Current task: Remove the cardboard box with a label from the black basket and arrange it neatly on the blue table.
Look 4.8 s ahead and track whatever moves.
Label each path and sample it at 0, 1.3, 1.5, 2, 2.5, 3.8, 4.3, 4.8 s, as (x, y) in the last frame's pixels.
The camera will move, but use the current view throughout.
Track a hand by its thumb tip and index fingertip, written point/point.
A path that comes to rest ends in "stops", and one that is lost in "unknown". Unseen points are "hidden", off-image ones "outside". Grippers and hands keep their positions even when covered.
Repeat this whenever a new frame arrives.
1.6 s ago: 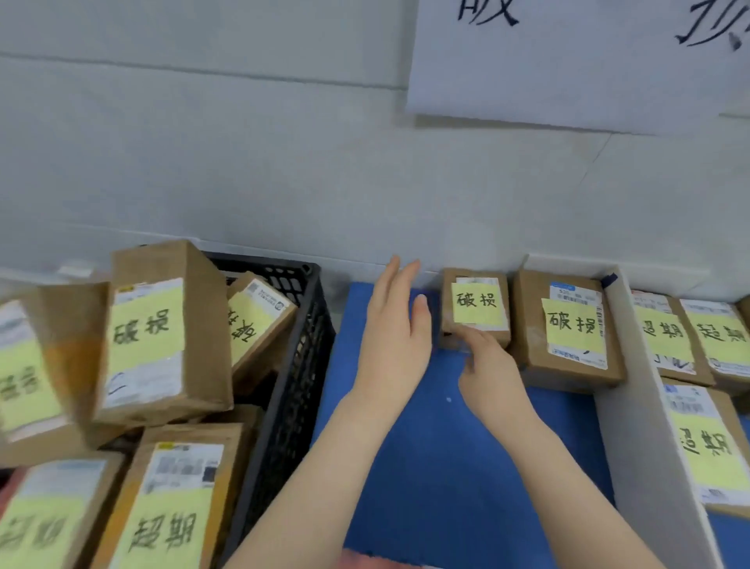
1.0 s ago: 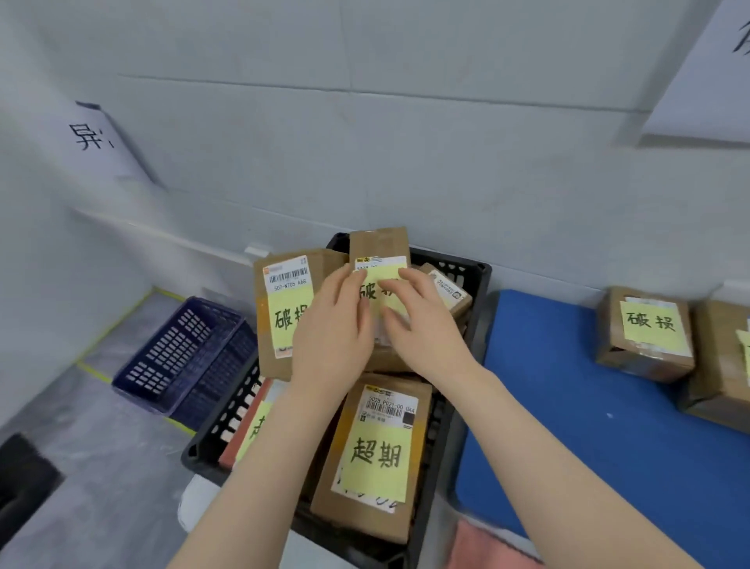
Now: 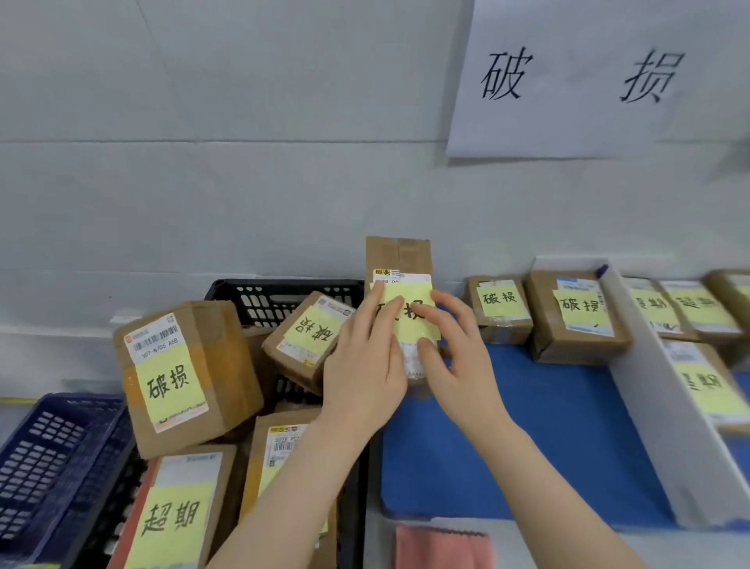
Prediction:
tall narrow cardboard box with yellow 破损 note: (401, 307) (457, 312) stops
large orange-taped box with yellow 破损 note: (187, 375) (187, 375) (187, 375) (187, 375) (195, 366) (557, 423) (562, 428) (590, 401)
left hand: (396, 338)/(402, 293) (446, 324)/(454, 301) (444, 326)/(457, 299) (345, 377)/(345, 335) (131, 407)/(116, 373) (580, 459)/(579, 406) (594, 453)/(581, 409) (624, 419)/(604, 378)
right hand: (424, 340)/(411, 306) (475, 325)/(463, 300) (474, 325)/(460, 297) (422, 320)/(409, 292) (193, 410)/(170, 376) (619, 467)/(606, 424) (622, 451)/(602, 415) (650, 415)/(625, 379)

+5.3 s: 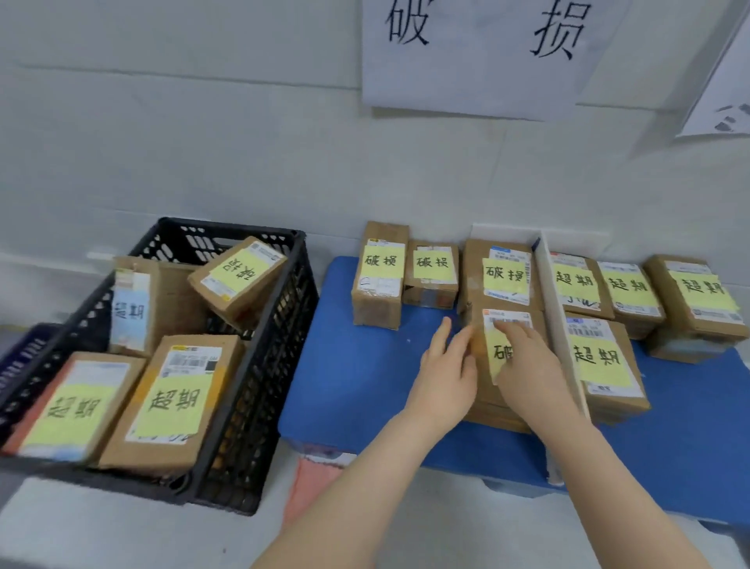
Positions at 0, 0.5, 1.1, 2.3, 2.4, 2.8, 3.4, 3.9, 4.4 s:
orange-taped box with yellow 超期 note: (176, 399) (176, 399) (178, 399) (594, 519) outside outside outside (705, 391) (703, 387)
left hand: (470, 353)/(472, 319) (150, 376)/(160, 336) (150, 393)/(165, 356) (583, 546)/(591, 448) outside/(724, 503) outside outside (695, 395)/(682, 362) (709, 415)/(684, 358)
right hand: (509, 362)/(496, 316) (254, 343)/(228, 320) (188, 389)/(185, 358) (632, 561)/(627, 470) outside outside outside (713, 390)/(694, 356) (705, 371)/(690, 334)

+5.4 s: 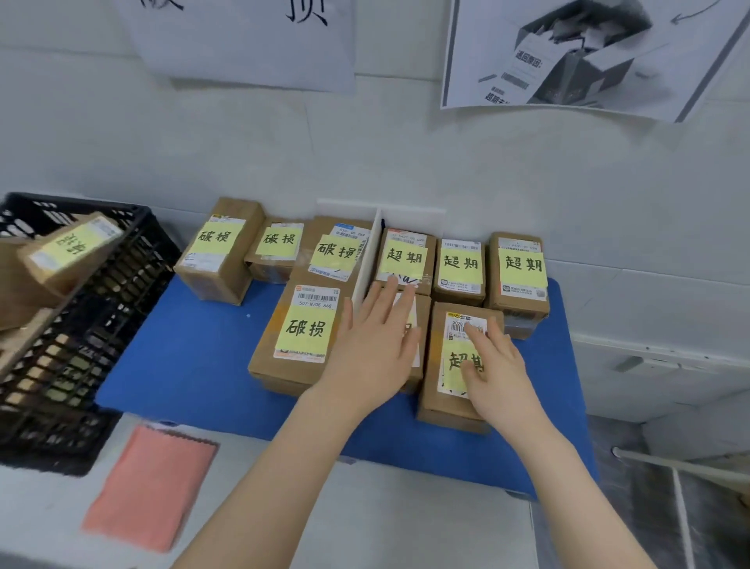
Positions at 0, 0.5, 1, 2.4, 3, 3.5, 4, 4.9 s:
small cardboard box with yellow 破损 note: (73, 251) (73, 251) (73, 251) (46, 267) (24, 306) outside outside (198, 346)
left hand: (414, 321)/(408, 275) (27, 415)/(24, 365) outside (9, 288)/(22, 268) outside/(4, 294) outside outside (166, 350)/(186, 332)
right hand: (466, 359)/(466, 319) (129, 401)/(119, 362) (29, 385)/(23, 356) (63, 254)/(62, 226) (15, 286)/(9, 272) outside outside (193, 357)/(209, 322)

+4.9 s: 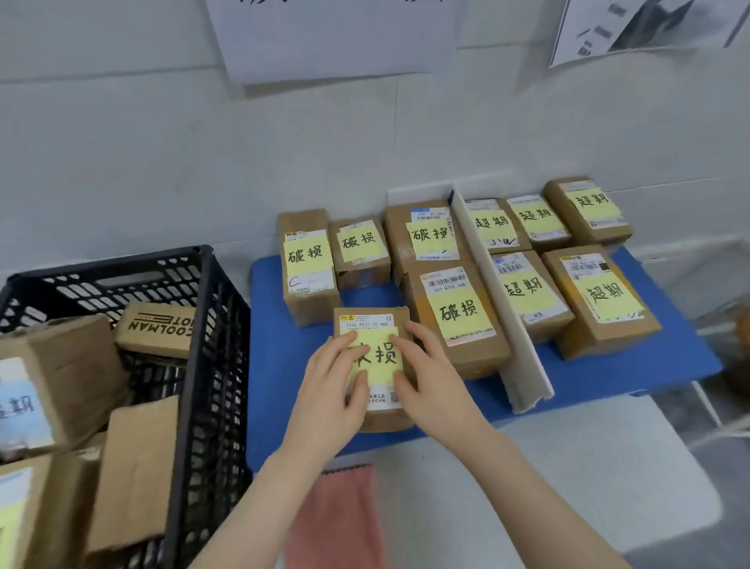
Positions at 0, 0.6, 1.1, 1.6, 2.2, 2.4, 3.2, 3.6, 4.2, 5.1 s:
small cardboard box with yellow 破损 note: (374, 361) (373, 348) (379, 330) (373, 321) (371, 312) stops
red-edged box with yellow 超期 note: (23, 516) (23, 516) (23, 516) (23, 516) (23, 516) (23, 516) (23, 516) (23, 516) (60, 513) (60, 452)
left hand: (365, 373)/(368, 349) (363, 360)/(366, 336) (369, 336)/(376, 317) (361, 326)/(366, 309) (362, 325)/(360, 303) (358, 343)/(354, 318) (246, 369)/(228, 324) (23, 527)/(14, 477) outside outside
right hand: (398, 369)/(389, 331) (398, 354)/(386, 323) (396, 325)/(391, 320) (399, 320)/(386, 309) (414, 345)/(388, 316) (430, 363)/(403, 336) (337, 354)/(305, 342) (137, 455)/(88, 457) outside outside

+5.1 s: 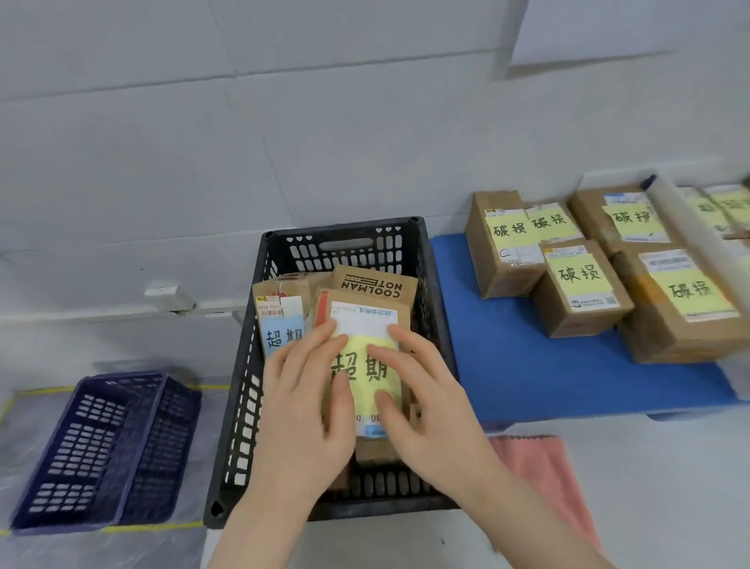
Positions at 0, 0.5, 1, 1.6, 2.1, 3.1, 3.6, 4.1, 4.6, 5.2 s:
red-edged box with yellow 超期 note: (363, 370) (654, 383) outside outside outside outside outside hidden hidden hidden
left hand: (339, 373)/(344, 339) (749, 426)/(740, 365) outside outside outside outside outside (680, 426)/(644, 394) (513, 476)/(482, 433) (315, 404)/(297, 371)
right hand: (381, 393)/(369, 350) outside outside outside outside outside outside outside/(722, 327) (547, 402)/(510, 380) (367, 354)/(338, 338)

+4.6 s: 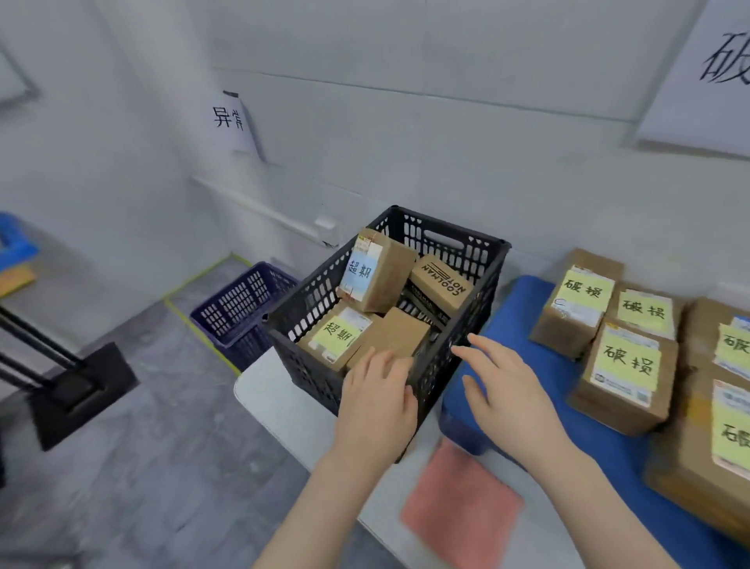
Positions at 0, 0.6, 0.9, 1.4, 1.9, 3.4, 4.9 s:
cardboard box with blue 超期 note: (375, 271) (375, 271) (378, 278) (392, 262) (403, 261) outside outside
left hand: (402, 383)/(411, 363) (342, 302)/(346, 281) (342, 286)/(351, 265) (368, 245)/(375, 236) (382, 240)/(397, 222) outside outside
right hand: (468, 375)/(454, 346) (389, 294)/(380, 276) (372, 285)/(370, 251) (384, 245)/(392, 226) (394, 252)/(407, 227) outside outside

